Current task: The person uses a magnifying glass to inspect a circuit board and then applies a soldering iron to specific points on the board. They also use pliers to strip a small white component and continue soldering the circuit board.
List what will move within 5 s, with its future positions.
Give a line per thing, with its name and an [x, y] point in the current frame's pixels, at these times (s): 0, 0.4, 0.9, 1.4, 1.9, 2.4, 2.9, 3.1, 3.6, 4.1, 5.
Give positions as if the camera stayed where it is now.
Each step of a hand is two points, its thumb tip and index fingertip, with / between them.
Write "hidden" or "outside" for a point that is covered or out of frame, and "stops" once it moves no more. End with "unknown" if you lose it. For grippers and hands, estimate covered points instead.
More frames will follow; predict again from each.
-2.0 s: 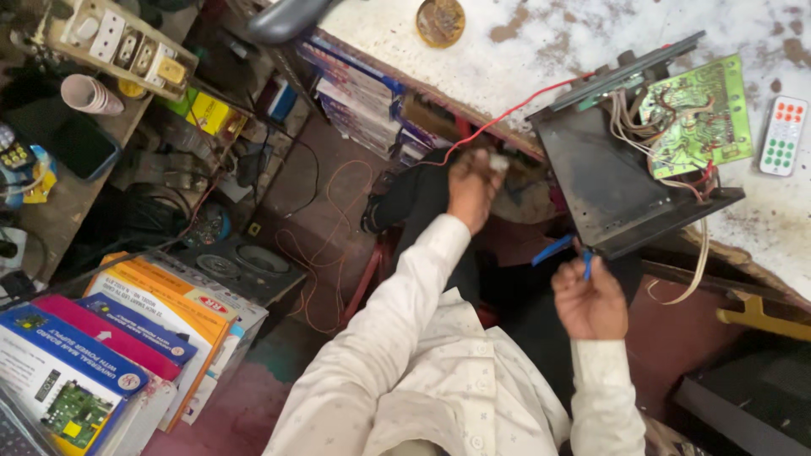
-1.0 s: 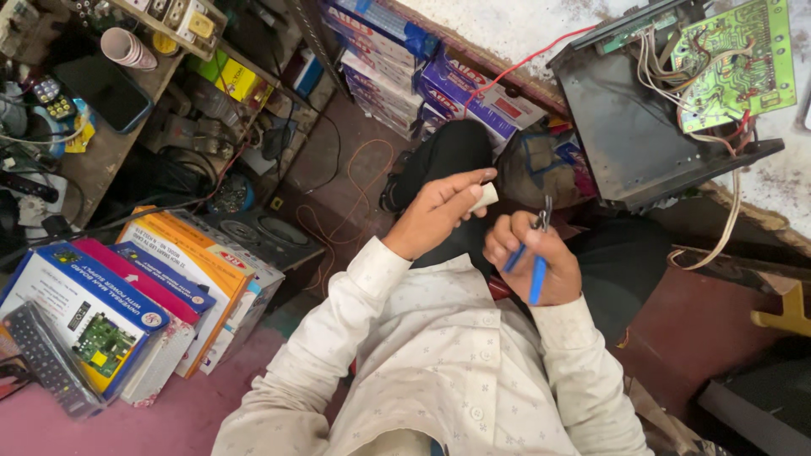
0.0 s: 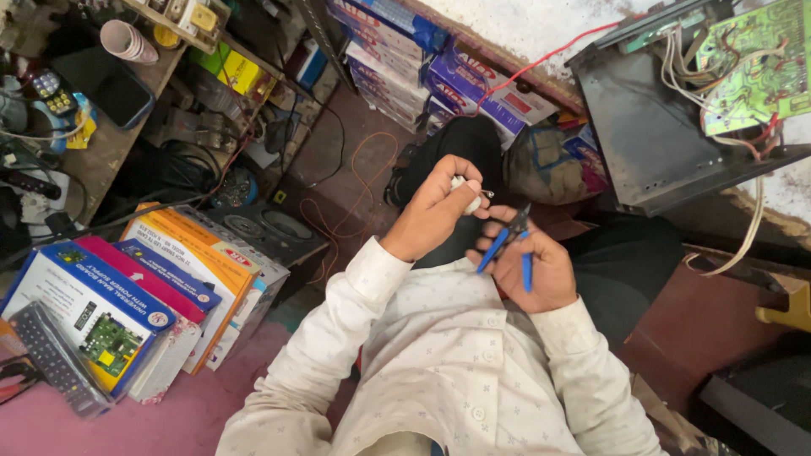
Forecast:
blue-handled pliers: [514, 241] [529, 210] [533, 204] [541, 204] [540, 207] [482, 206] [464, 197] [438, 190] [401, 192] [408, 189] [521, 168]
small white spool of desoldering wire: [465, 194] [462, 193] [460, 195] [467, 197] [448, 180] [428, 174] [415, 174] [387, 173] [352, 181] [362, 177] [377, 170]
left hand: [475, 187]/[477, 181] [475, 201]/[478, 180] [476, 207]/[480, 195] [491, 207]/[489, 206] [475, 183]/[474, 183] [453, 170]/[456, 171] [441, 167]/[443, 169] [410, 167]/[414, 170] [375, 172]/[377, 176] [383, 169]/[387, 171] [387, 171]/[391, 156]
right hand: [515, 233]/[494, 206] [496, 200]/[497, 199] [503, 196]/[507, 195] [507, 200]/[513, 198] [528, 189]/[514, 184] [459, 203]/[460, 204] [441, 190]/[459, 198] [413, 184]/[430, 192] [377, 193]/[394, 193] [386, 187]/[401, 187] [496, 160]/[512, 127]

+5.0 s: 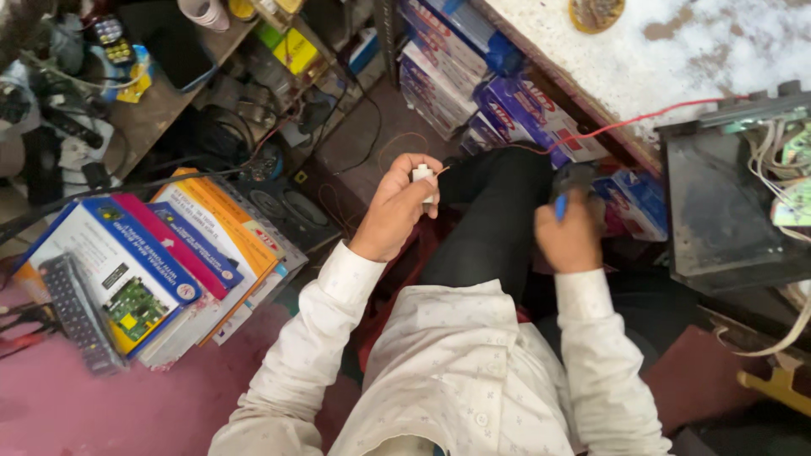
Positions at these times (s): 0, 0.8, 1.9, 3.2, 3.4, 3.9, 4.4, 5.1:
small white spool of desoldering wire: [423, 179] [373, 135] [576, 5] outside outside [731, 134] [727, 164] [752, 183]
yellow soldering iron: hidden outside [742, 135] [692, 107] [779, 197] [798, 362] outside outside
left hand: [434, 181]/[439, 168] [378, 142]/[380, 126] [582, 15]/outside [573, 5]/outside [588, 12]/outside [735, 156]/[752, 115] [730, 187]/[744, 149] [754, 207]/[760, 174]
right hand: [539, 190]/[561, 161] [456, 85]/[442, 48] [750, 153]/[756, 150] [711, 121]/[716, 109] [798, 222]/[795, 209] outside outside outside

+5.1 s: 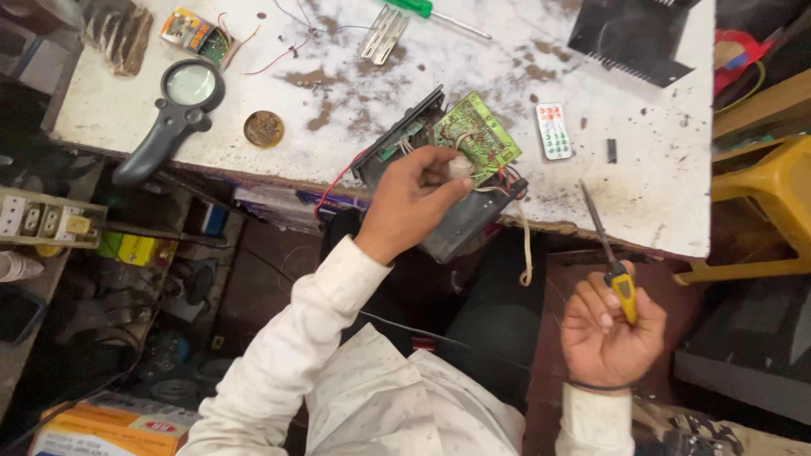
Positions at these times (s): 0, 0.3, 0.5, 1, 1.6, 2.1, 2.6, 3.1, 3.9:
small white spool of desoldering wire: [459, 168] [476, 158] [474, 161] [481, 156] [472, 140] [476, 138] stops
yellow soldering iron: [621, 284] [623, 290] [623, 284] [612, 278] [599, 276] [553, 267] [532, 256] [518, 242] [514, 240]
left hand: [468, 183]/[462, 160] [485, 169]/[476, 145] [490, 170]/[476, 145] [486, 163]/[487, 125] [482, 144]/[456, 135] [479, 148]/[461, 135] [485, 148]/[460, 137] stops
right hand: [644, 297]/[626, 275] [649, 304]/[636, 294] [648, 294]/[635, 292] [632, 289]/[626, 288] [616, 289]/[612, 288] [556, 280]/[563, 271] [531, 271]/[541, 259] [515, 253]/[523, 243] [510, 248]/[518, 237]

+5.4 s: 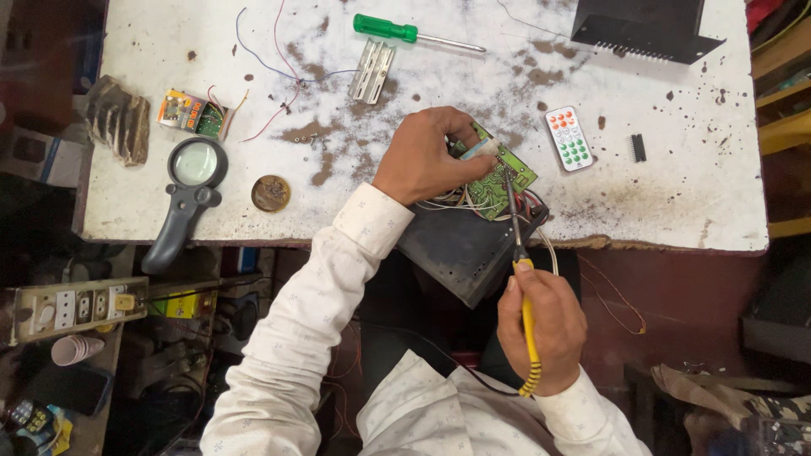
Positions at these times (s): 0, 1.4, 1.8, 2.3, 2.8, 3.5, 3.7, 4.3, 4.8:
small white spool of desoldering wire: [482, 151] [479, 151] [479, 150] [480, 152] [480, 151] [480, 149] [479, 149] [478, 148] [243, 430]
yellow soldering iron: [522, 265] [522, 265] [523, 265] [522, 266] [520, 266] [522, 263] [521, 263] [535, 268] [620, 274]
left hand: [491, 159]/[466, 146] [490, 156]/[465, 149] [489, 158]/[465, 148] [489, 158]/[465, 148] [488, 159]/[465, 148] [489, 155]/[465, 149] [486, 156]/[463, 150] [491, 153]/[466, 142] [239, 395]/[222, 408]
right hand: [512, 282]/[522, 265] [513, 280]/[525, 267] [517, 280]/[529, 270] [513, 283]/[527, 272] [513, 281]/[525, 272] [515, 279]/[526, 268] [513, 280]/[525, 268] [535, 285]/[547, 275] [639, 291]/[639, 282]

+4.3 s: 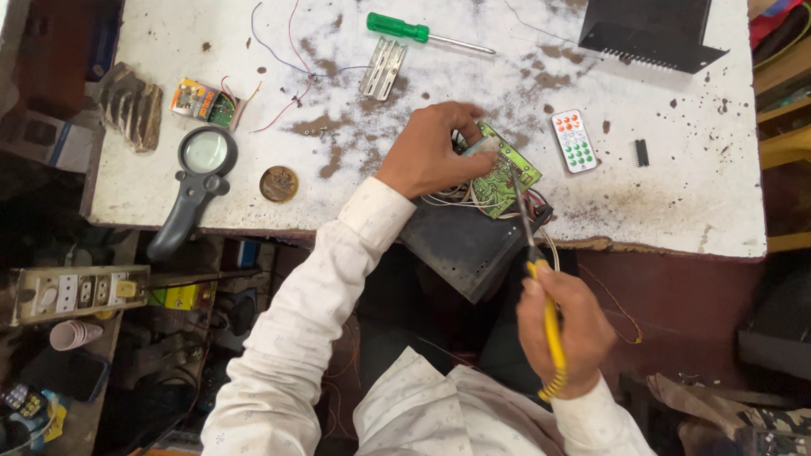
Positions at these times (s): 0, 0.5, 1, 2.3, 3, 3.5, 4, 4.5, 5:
small white spool of desoldering wire: [484, 148] [240, 423] [453, 170] [490, 149] [490, 148] [488, 148] stops
yellow soldering iron: [537, 267] [621, 275] [628, 275] [544, 256] [540, 256] [525, 260] stops
left hand: [497, 153]/[472, 142] [237, 388]/[220, 400] [462, 182]/[440, 164] [500, 160]/[471, 149] [501, 158]/[472, 146] [499, 157]/[474, 146] stops
right hand: [537, 284]/[549, 274] [639, 292]/[640, 284] [646, 291]/[646, 286] [546, 267]/[555, 259] [536, 267]/[544, 259] [516, 274]/[521, 258] [511, 277]/[522, 261] stops

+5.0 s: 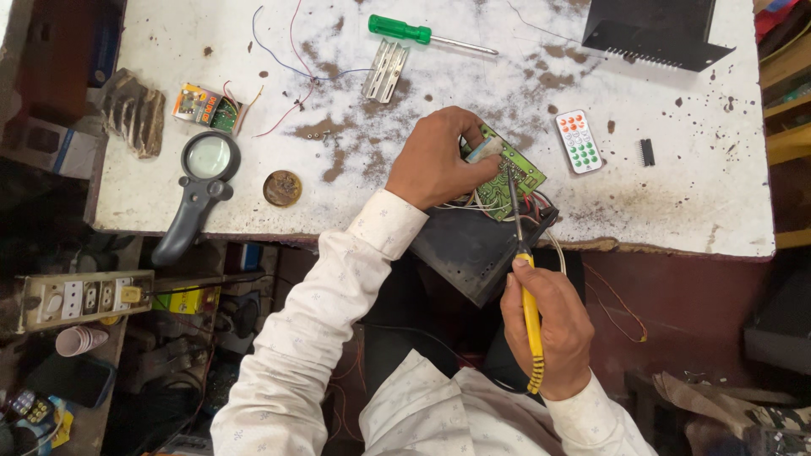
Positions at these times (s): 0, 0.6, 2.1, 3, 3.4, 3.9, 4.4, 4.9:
small white spool of desoldering wire: [485, 149] [487, 149] [484, 148] [314, 287] [262, 329] [490, 139] [484, 148] [486, 147]
yellow soldering iron: [523, 261] [523, 260] [521, 260] [627, 292] [641, 278] [625, 277] [561, 268] [544, 257]
left hand: [496, 158]/[472, 147] [497, 157]/[473, 143] [494, 158]/[471, 143] [236, 285]/[224, 267] [271, 330]/[253, 332] [498, 147]/[475, 123] [495, 154]/[469, 144] [497, 155]/[471, 143]
right hand: [512, 279]/[521, 263] [512, 277]/[520, 261] [509, 278]/[517, 264] [631, 311]/[646, 297] [652, 306]/[666, 290] [626, 298]/[636, 291] [560, 283]/[569, 271] [540, 272]/[543, 259]

